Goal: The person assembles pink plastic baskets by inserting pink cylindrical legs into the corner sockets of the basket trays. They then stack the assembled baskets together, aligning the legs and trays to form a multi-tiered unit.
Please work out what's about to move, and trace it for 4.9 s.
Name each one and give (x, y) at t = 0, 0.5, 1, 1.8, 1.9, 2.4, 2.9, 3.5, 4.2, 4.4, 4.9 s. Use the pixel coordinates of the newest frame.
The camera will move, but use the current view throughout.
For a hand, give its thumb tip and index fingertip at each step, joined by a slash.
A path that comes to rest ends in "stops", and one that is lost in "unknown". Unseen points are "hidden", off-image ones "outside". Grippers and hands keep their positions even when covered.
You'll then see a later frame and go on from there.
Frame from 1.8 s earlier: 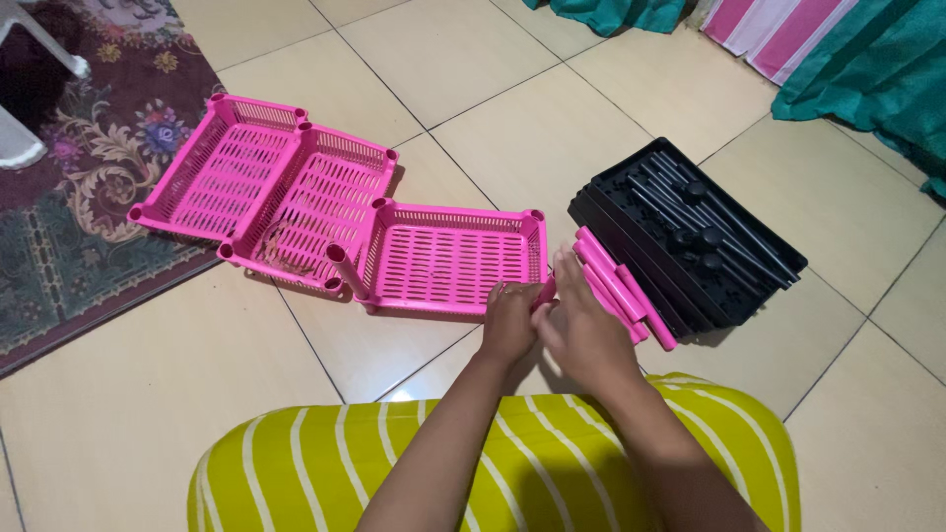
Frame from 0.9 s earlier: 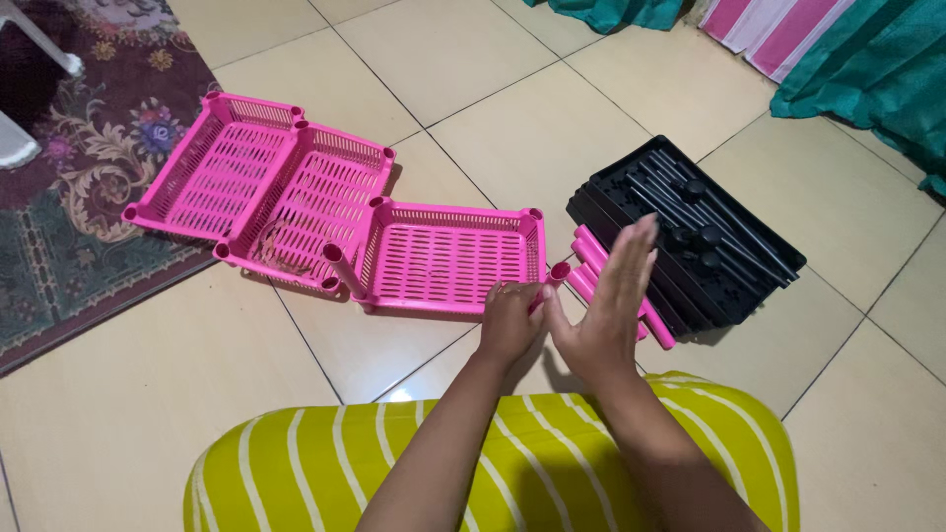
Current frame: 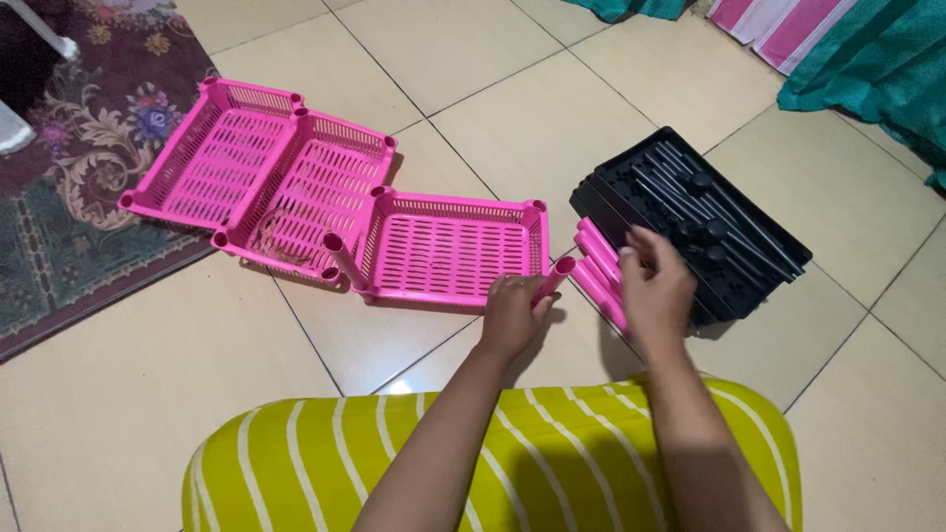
pink plastic basket tray: (455, 251) (452, 262) (483, 251) (438, 229) stops
pink cylindrical leg: (637, 290) (626, 277) (629, 279) (562, 270) (533, 307) (564, 298) (527, 291) (499, 281) (500, 276) (496, 289) (498, 279)
left hand: (553, 301)/(549, 288) (544, 326)/(539, 311) (511, 348)/(510, 342) (450, 274)/(448, 254) (464, 293)/(470, 277) (477, 317)/(483, 299) (490, 316)/(484, 295) (492, 314)/(489, 289) (504, 308)/(492, 299) (495, 302)/(496, 291) (493, 302)/(492, 288)
right hand: (627, 253)/(637, 231) (630, 298)/(638, 276) (632, 306)/(651, 288) (579, 273)/(578, 262) (560, 312)/(549, 301) (562, 302)/(567, 286) (529, 281)/(545, 285) (490, 284)/(505, 274) (479, 287)/(543, 217) (468, 302)/(496, 227) (483, 304)/(508, 226)

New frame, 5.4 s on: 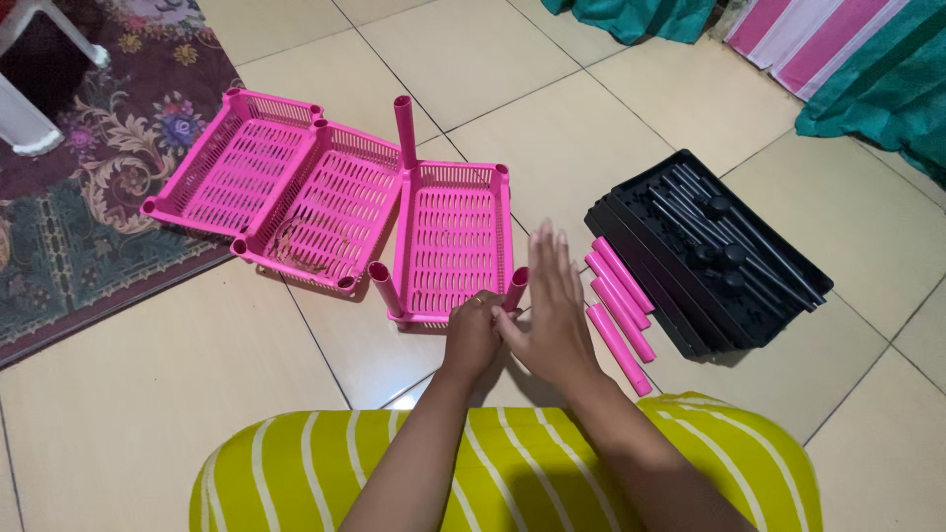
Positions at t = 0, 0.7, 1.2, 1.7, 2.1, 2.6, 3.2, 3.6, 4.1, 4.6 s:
left hand: (511, 313)/(506, 303) (507, 315)/(511, 298) (511, 313)/(507, 298) (514, 314)/(509, 303) (507, 317)/(507, 300) (505, 319)/(506, 296) (513, 305)/(502, 272) (514, 310)/(512, 291) stops
right hand: (498, 312)/(539, 235) (505, 309)/(539, 237) (500, 309)/(519, 244) (497, 330)/(522, 250) (510, 314)/(527, 247) (504, 307)/(518, 244) (503, 309)/(512, 243) (498, 318)/(511, 245) stops

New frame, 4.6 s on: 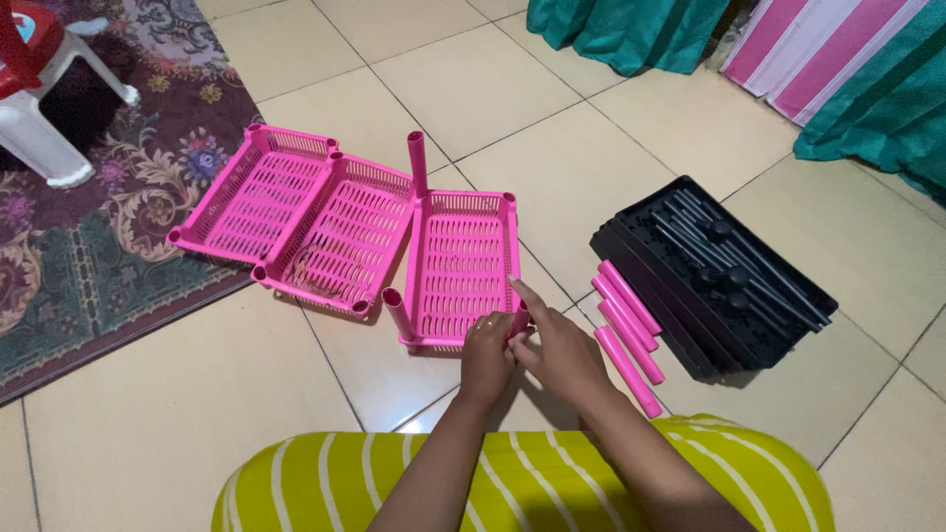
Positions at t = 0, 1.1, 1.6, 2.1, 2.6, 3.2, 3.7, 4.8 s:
pink cylindrical leg: (628, 371) (592, 309) (586, 337) (565, 351) (554, 355) (552, 351) (551, 352) (531, 310)
left hand: (521, 335)/(520, 321) (522, 349)/(518, 331) (537, 334)/(529, 313) (527, 344)/(524, 325) (527, 350)/(520, 324) (527, 339)/(522, 328) (527, 340)/(530, 311) (513, 351)/(512, 342)
right hand: (515, 344)/(516, 276) (592, 309)/(632, 274) (563, 291)/(568, 297) (517, 315)/(538, 316) (512, 315)/(532, 317) (512, 311)/(529, 316) (517, 308)/(529, 317) (554, 366)/(555, 312)

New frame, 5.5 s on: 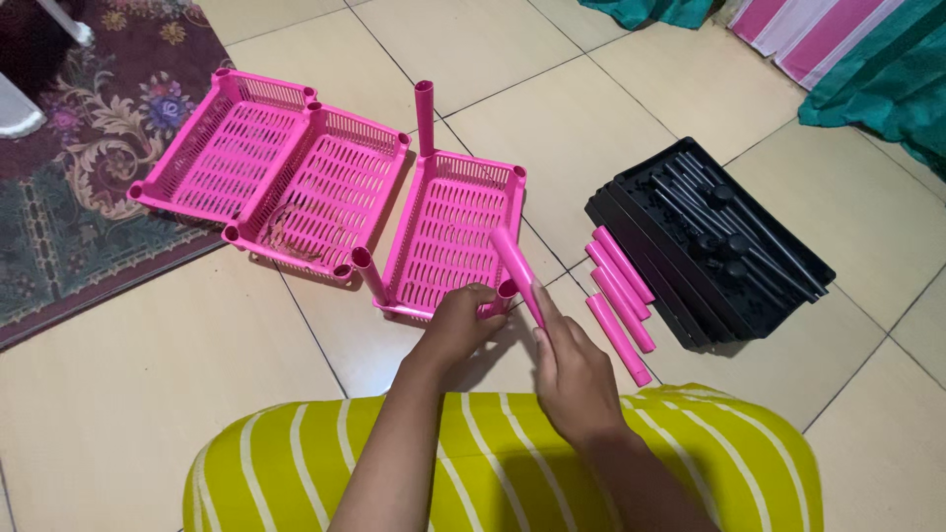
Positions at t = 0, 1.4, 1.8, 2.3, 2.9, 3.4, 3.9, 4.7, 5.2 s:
pink cylindrical leg: (522, 282) (565, 285) (519, 278) (521, 281) (514, 282) (537, 274) (518, 282) stops
left hand: (503, 323)/(504, 310) (519, 327)/(506, 299) (520, 310)/(514, 300) stops
right hand: (540, 338)/(538, 280) (568, 317)/(580, 277) (534, 335)/(535, 280) (538, 336)/(541, 283) (535, 338)/(530, 286) (543, 335)/(552, 282) (535, 338)/(536, 282) stops

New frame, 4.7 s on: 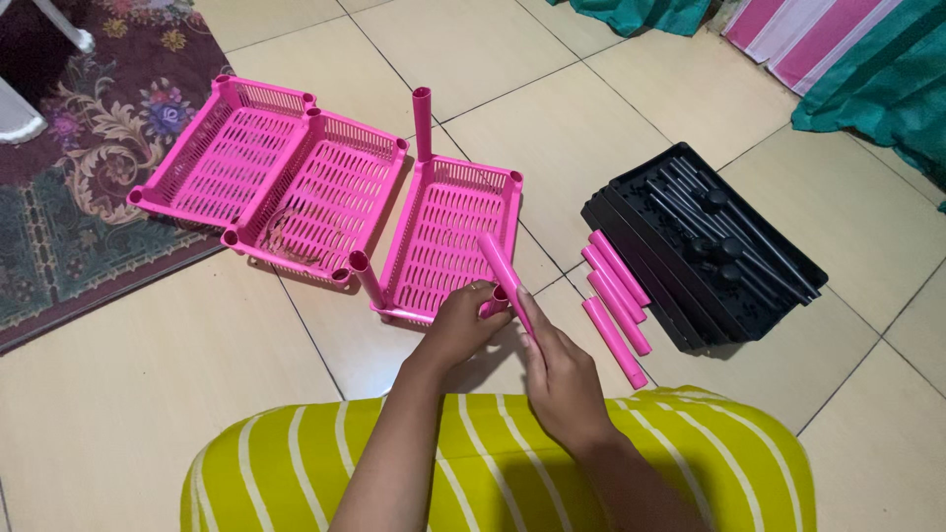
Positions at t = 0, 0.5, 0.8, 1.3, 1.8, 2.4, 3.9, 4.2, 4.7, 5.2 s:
pink plastic basket tray: (452, 244) (452, 243) (451, 242) (451, 244) (450, 241) (448, 242) (451, 244) (450, 243) (475, 251) (479, 251)
pink cylindrical leg: (495, 301) (494, 301) (495, 298) (491, 301) (493, 298) (493, 298) (497, 302) (496, 299) (491, 326) (433, 302)
pink cylindrical leg: (510, 288) (514, 286) (519, 278) (506, 287) (553, 278) (520, 286) (519, 307) (574, 280) (626, 289) (616, 295)
left hand: (512, 312)/(513, 298) (514, 314)/(510, 301) (511, 314)/(511, 298) (508, 313)/(507, 299) (509, 313)/(507, 300) (511, 313)/(508, 299) (506, 319)/(506, 306) (504, 319)/(494, 310) (486, 350)/(501, 335) (429, 318)/(437, 305)
right hand: (529, 343)/(527, 284) (529, 341)/(528, 282) (532, 339)/(537, 285) (532, 342)/(523, 284) (556, 319)/(565, 273) (529, 342)/(538, 292) (528, 343)/(524, 291) (573, 310)/(585, 292) (643, 280)/(644, 268) (660, 284)/(645, 276)

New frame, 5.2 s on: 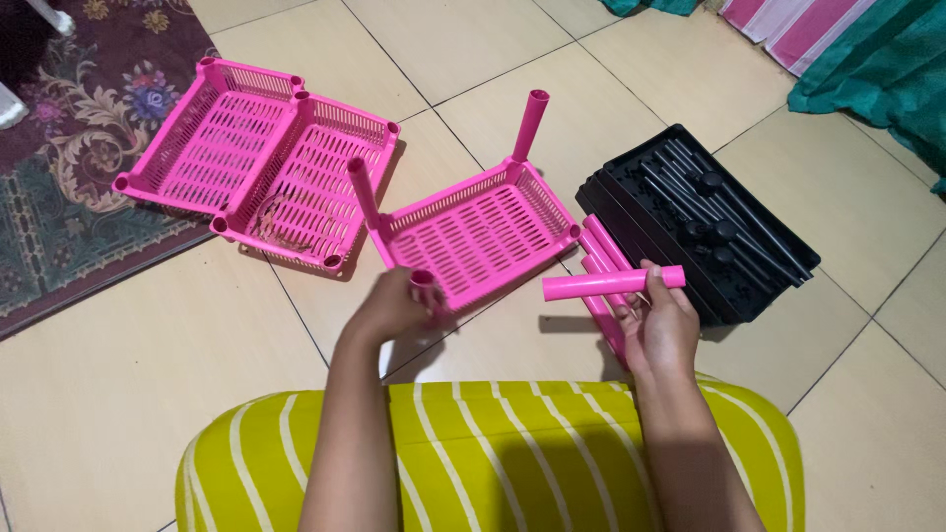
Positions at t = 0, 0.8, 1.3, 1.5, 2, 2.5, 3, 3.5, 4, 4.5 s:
pink plastic basket tray: (476, 239) (457, 241) (459, 243) (457, 246) (461, 256) stops
pink cylindrical leg: (429, 290) (365, 283) stops
pink cylindrical leg: (613, 282) (635, 298) (629, 270) (619, 278) (606, 274) (579, 268) (576, 272) (575, 274) (573, 269) (568, 269)
left hand: (426, 307)/(434, 294) (419, 249)/(391, 213) (492, 303)/(495, 285) (493, 303)/(494, 295) (502, 302)/(501, 299) (503, 303)/(503, 299) (501, 306)/(501, 301) (553, 297)/(547, 262) (580, 281)/(575, 268) (576, 279)/(570, 268)
right hand: (658, 270)/(643, 263) (642, 266)/(626, 251) (577, 275)/(583, 270) (580, 277)/(577, 272) (561, 280)/(562, 289) (551, 283)/(559, 288) (537, 308)/(552, 286) (605, 261)/(610, 251) (602, 252)/(573, 259) (595, 249)/(560, 273)

